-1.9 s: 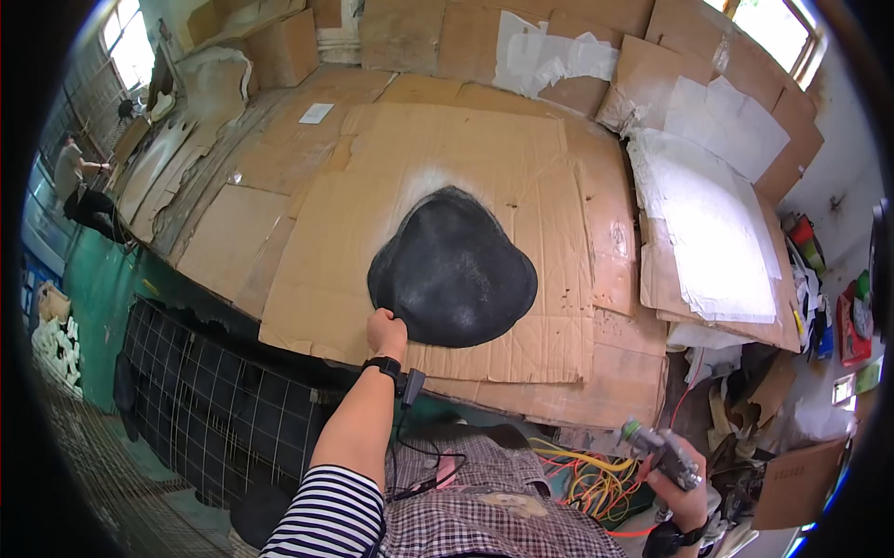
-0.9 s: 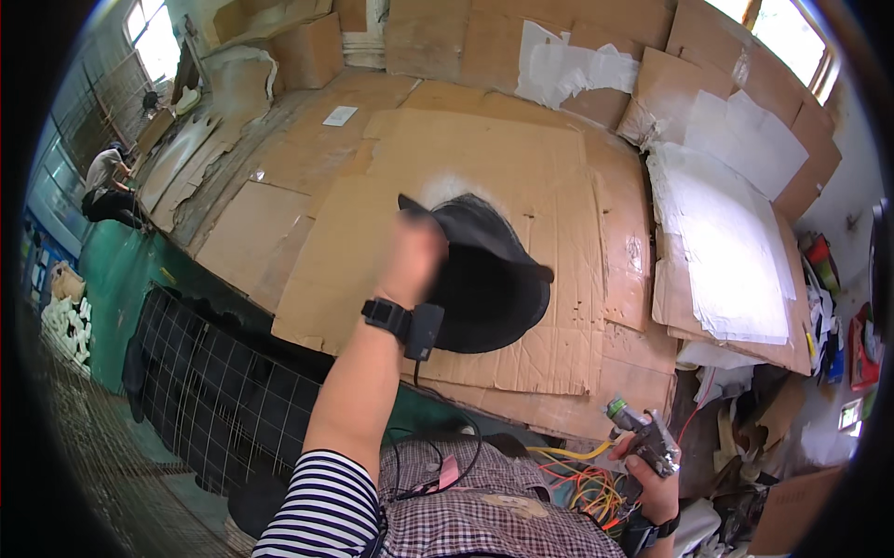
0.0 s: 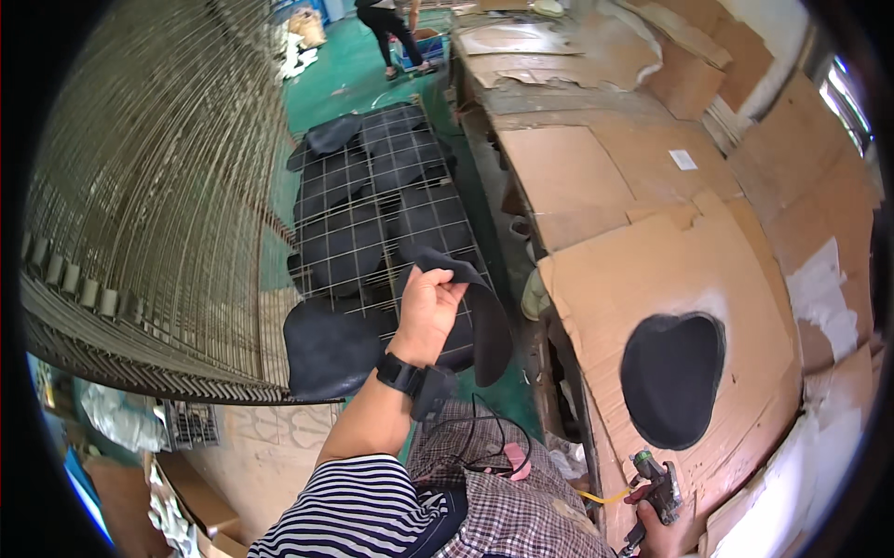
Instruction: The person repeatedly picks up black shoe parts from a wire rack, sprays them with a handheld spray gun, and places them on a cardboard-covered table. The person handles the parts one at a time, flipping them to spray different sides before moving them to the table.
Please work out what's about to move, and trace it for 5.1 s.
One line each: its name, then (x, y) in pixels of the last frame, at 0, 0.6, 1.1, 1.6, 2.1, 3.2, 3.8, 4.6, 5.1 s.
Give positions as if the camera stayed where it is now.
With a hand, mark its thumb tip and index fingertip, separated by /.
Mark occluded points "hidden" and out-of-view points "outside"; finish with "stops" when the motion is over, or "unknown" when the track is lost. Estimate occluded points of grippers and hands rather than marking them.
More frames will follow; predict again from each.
metal spray gun with green nozzle: (659, 487) (625, 474) (645, 518) outside outside outside outside outside outside
black rounded triangular sheet: (475, 304) (335, 251) (339, 260) stops
left hand: (449, 272)/(439, 255) (359, 270)/(360, 274) (472, 307)/(467, 297) (548, 300)/(547, 292) (550, 317)/(552, 308) (558, 339)/(561, 332) (582, 343)/(583, 338) (612, 358)/(611, 354) (626, 359)/(626, 351)
right hand: (643, 502)/(647, 489) (605, 490)/(613, 480) (623, 529)/(650, 504) outside outside outside/(677, 556) outside outside outside

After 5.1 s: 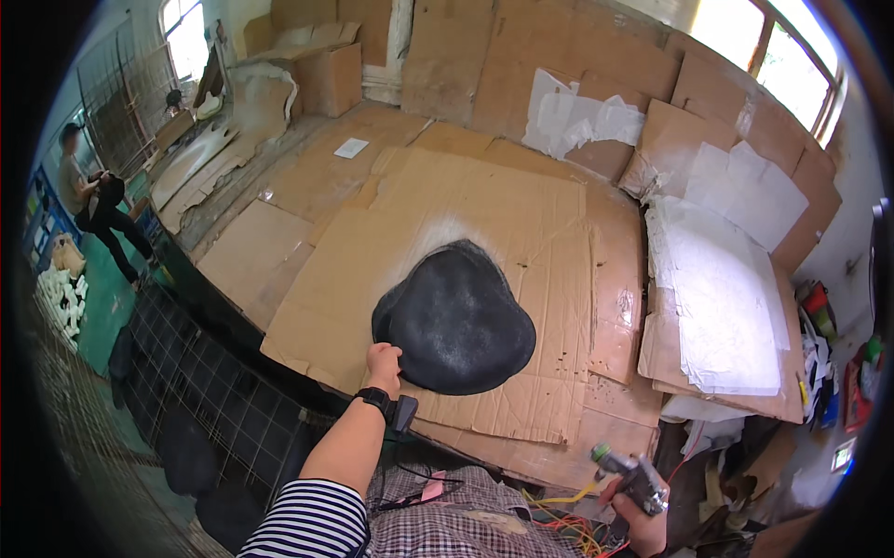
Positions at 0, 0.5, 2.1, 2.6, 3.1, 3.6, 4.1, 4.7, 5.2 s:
metal spray gun with green nozzle: (637, 480) (630, 487) (433, 457) (496, 440) (613, 493) (576, 507) (634, 513) (620, 464) (627, 465)
black rounded triangular sheet: (455, 321) (456, 320) (243, 426) (255, 429) stops
left hand: (398, 351)/(393, 345) (405, 357)/(399, 344) (272, 465)/(262, 464) (295, 479)/(298, 480) (287, 395)/(291, 395) (310, 393)/(312, 391) (315, 401)/(315, 394) (335, 397)/(335, 392) (348, 384)/(349, 379)
right hand: (615, 497)/(625, 467) (614, 506)/(619, 476) (433, 483)/(418, 444) (489, 465)/(488, 422) (589, 509)/(603, 469) (554, 530)/(564, 495) (615, 528)/(629, 497) (595, 480)/(607, 453) (604, 484)/(614, 457)

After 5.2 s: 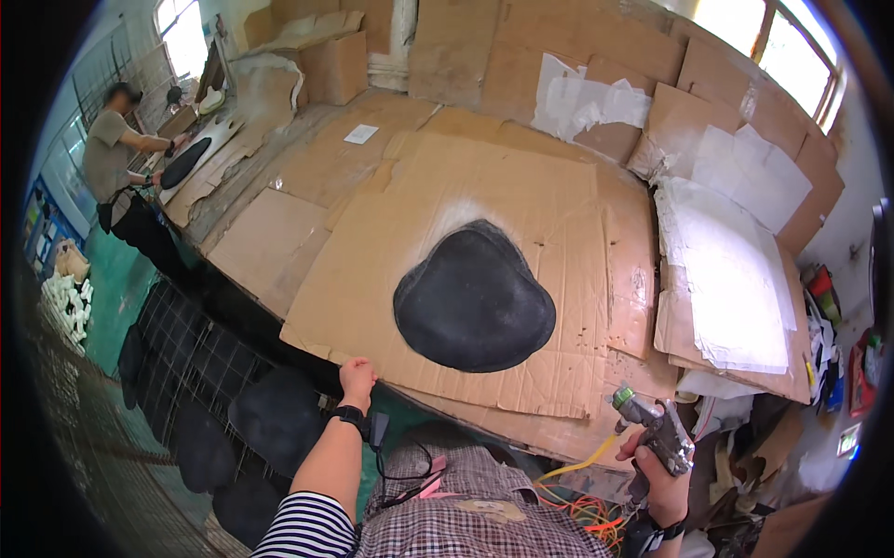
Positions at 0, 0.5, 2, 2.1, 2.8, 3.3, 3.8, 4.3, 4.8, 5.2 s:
metal spray gun with green nozzle: (659, 430) (650, 433) (642, 440) (635, 437) (512, 403) (422, 385) (385, 382) (408, 397) (387, 388) (400, 389)
black rounded triangular sheet: (474, 301) (474, 301) (504, 261) (502, 253) (243, 346) (186, 344) (224, 358) stops
left hand: (369, 366)/(370, 361) (391, 337)/(392, 330) (457, 228)/(458, 215) (457, 211)/(458, 198) (216, 330)/(208, 322) (183, 349)/(173, 346) (245, 393)/(252, 398) (246, 368)/(254, 370) (249, 375)/(252, 375) (253, 380)/(260, 385)
right hand: (639, 449)/(646, 423) (631, 452)/(634, 423) (624, 457)/(627, 436) (619, 457)/(623, 433) (505, 425)/(501, 413) (423, 412)/(424, 398) (379, 403)/(382, 373) (400, 417)/(404, 387) (383, 408)/(383, 380) (396, 407)/(395, 379)

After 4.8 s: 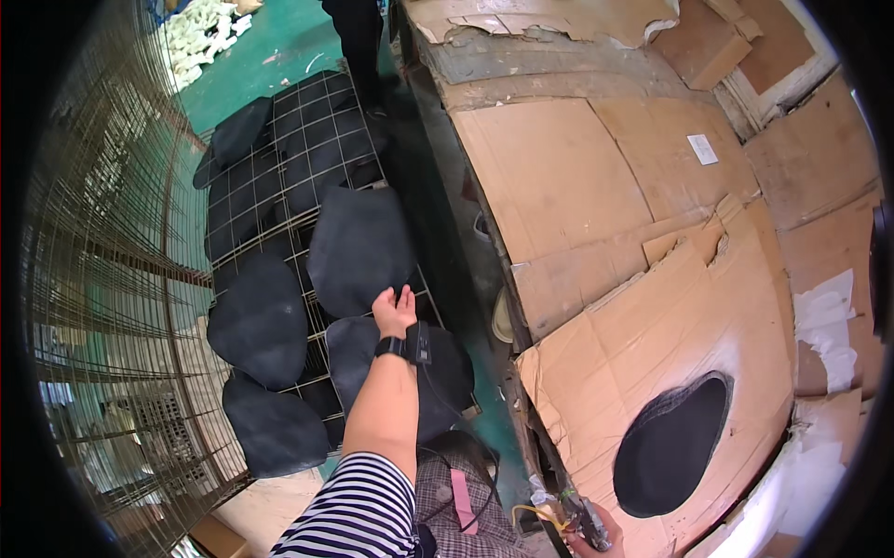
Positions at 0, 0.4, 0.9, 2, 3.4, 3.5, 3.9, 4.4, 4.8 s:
metal spray gun with green nozzle: (587, 520) (600, 538) outside outside outside outside outside outside outside
left hand: (389, 288)/(391, 287) (393, 306)/(394, 309) (464, 362)/(468, 358) (547, 423)/(548, 426) (588, 434)/(589, 425) (591, 428)/(592, 419) (601, 430)/(600, 414) (608, 431)/(604, 426) (621, 430)/(617, 427)
right hand: (569, 537)/(584, 503) (586, 552)/(601, 520) outside outside outside outside outside outside outside

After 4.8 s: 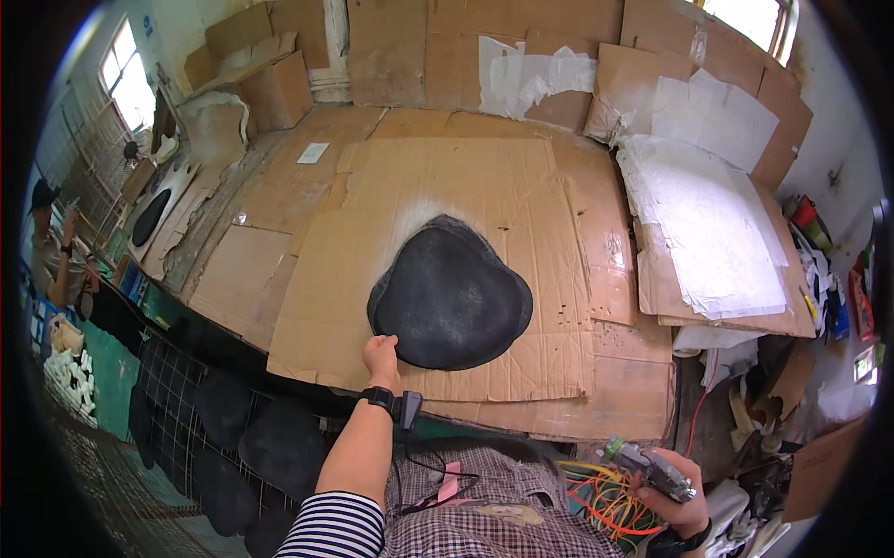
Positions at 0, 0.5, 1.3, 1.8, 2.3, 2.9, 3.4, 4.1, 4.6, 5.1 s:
metal spray gun with green nozzle: (654, 472) (653, 460) (535, 439) (387, 457) (334, 470) (474, 449) (643, 447) (644, 425) (611, 454) (636, 430)
black rounded triangular sheet: (450, 297) (456, 285) (261, 346) (228, 444) (162, 470) (175, 468) stops
left hand: (393, 336)/(390, 337) (412, 303)/(404, 293) (244, 357)/(234, 341) (192, 450)/(189, 446) (188, 483)/(188, 482) (265, 439)/(270, 438) (331, 387)/(338, 387) (342, 398)/(345, 397) (358, 389)/(361, 389) (386, 378)/(387, 377)
right hand: (643, 486)/(648, 450) (634, 482)/(642, 444) (528, 466)/(520, 438) (395, 485)/(381, 455) (336, 489)/(335, 473) (463, 476)/(465, 432) (617, 468)/(627, 432) (620, 449)/(629, 411) (591, 476)/(594, 436) (615, 451)/(624, 409)

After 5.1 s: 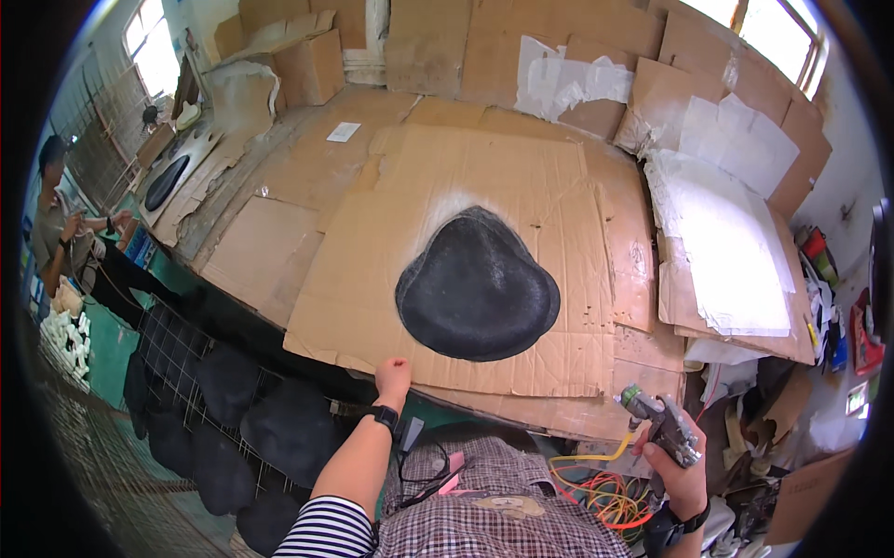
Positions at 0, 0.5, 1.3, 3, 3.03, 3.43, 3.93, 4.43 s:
metal spray gun with green nozzle: (666, 425) (665, 431) (685, 418) (668, 435) (671, 435) (687, 447) (645, 452) (681, 442)
black rounded triangular sheet: (478, 287) (478, 287) (477, 287) (320, 237) (316, 243) (291, 305) (285, 315) (288, 328)
left hand: (407, 364)/(408, 363) (427, 343)/(417, 336) (427, 332)/(424, 330) (239, 207)/(239, 183) (232, 220)/(233, 193) (209, 295)/(213, 271) (209, 315)/(211, 289) (222, 324)/(223, 297)
right hand: (648, 444)/(656, 406) (647, 452)/(651, 414) (664, 440)/(670, 416) (647, 457)/(654, 422) (654, 454)/(662, 419) (670, 464)/(679, 429) (627, 474)/(632, 433) (663, 457)/(672, 422)

